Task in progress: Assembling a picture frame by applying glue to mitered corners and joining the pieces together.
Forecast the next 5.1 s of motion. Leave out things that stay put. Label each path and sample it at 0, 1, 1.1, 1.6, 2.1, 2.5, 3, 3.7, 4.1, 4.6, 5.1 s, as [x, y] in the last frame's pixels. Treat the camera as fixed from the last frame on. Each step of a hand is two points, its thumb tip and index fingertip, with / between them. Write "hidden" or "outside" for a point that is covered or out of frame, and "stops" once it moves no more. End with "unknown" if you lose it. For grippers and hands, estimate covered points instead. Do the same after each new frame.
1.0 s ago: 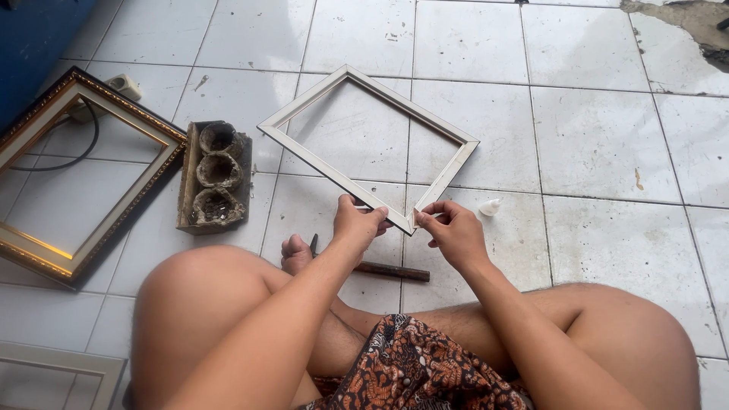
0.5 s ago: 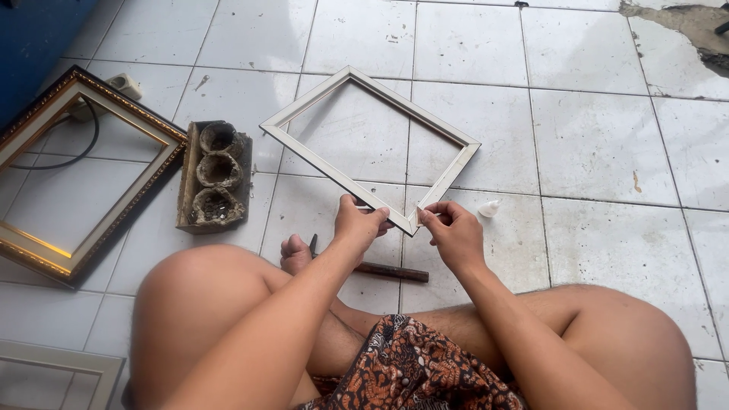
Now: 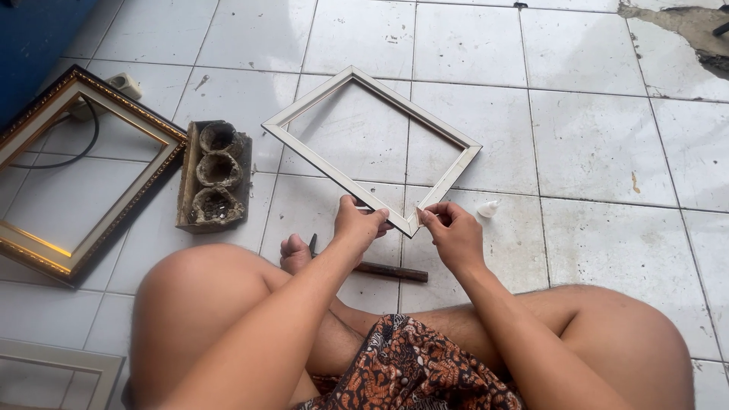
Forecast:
small black and gold picture frame with white back: [371, 148] [376, 147] [378, 146] [378, 143] [450, 98] [449, 96] [415, 139] [419, 137] [443, 145] [450, 145] [461, 141]
small brown triangular piece: [418, 218] [404, 230] [414, 221] [439, 233] hidden hidden hidden hidden [443, 239] stops
left hand: [382, 211]/[360, 204] [382, 210]/[359, 202] [383, 209]/[361, 201] [381, 209]/[362, 200] [421, 192]/[409, 178] [396, 184]/[397, 196] [392, 200]/[391, 202] [369, 188]/[377, 190] [365, 190]/[372, 194] [367, 181]/[372, 202] [376, 201]/[401, 201]
right hand: [425, 215]/[427, 214] [411, 225]/[412, 224] [420, 217]/[421, 216] [444, 228]/[449, 230] [423, 206]/[428, 201] [434, 199]/[418, 183] [418, 209]/[413, 224] [434, 193]/[417, 199] [468, 184]/[460, 179] [465, 184]/[464, 183] [462, 182]/[462, 184]

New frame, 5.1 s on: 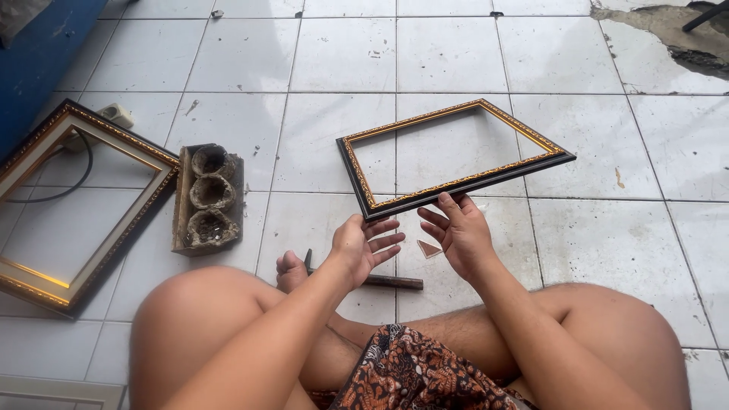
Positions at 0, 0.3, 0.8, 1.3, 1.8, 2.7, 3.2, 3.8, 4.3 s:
small black and gold picture frame with white back: [441, 155] [441, 153] [418, 154] [369, 158] [363, 158] [382, 151] [370, 157] [416, 162] [439, 163]
left hand: [363, 219]/[387, 217] [359, 199]/[374, 203] [310, 178]/[336, 200] [347, 197]/[354, 201] [342, 203]/[359, 210] [351, 197]/[365, 200] [369, 217]/[362, 217] [344, 200]/[344, 213] [372, 207]/[371, 216]
right hand: [445, 194]/[446, 196] [439, 191]/[438, 193] [505, 174]/[493, 185] [461, 206]/[439, 212] [426, 205]/[400, 227] [433, 202]/[411, 208] [417, 221]/[408, 232] [467, 189]/[451, 192] [449, 187]/[433, 195]

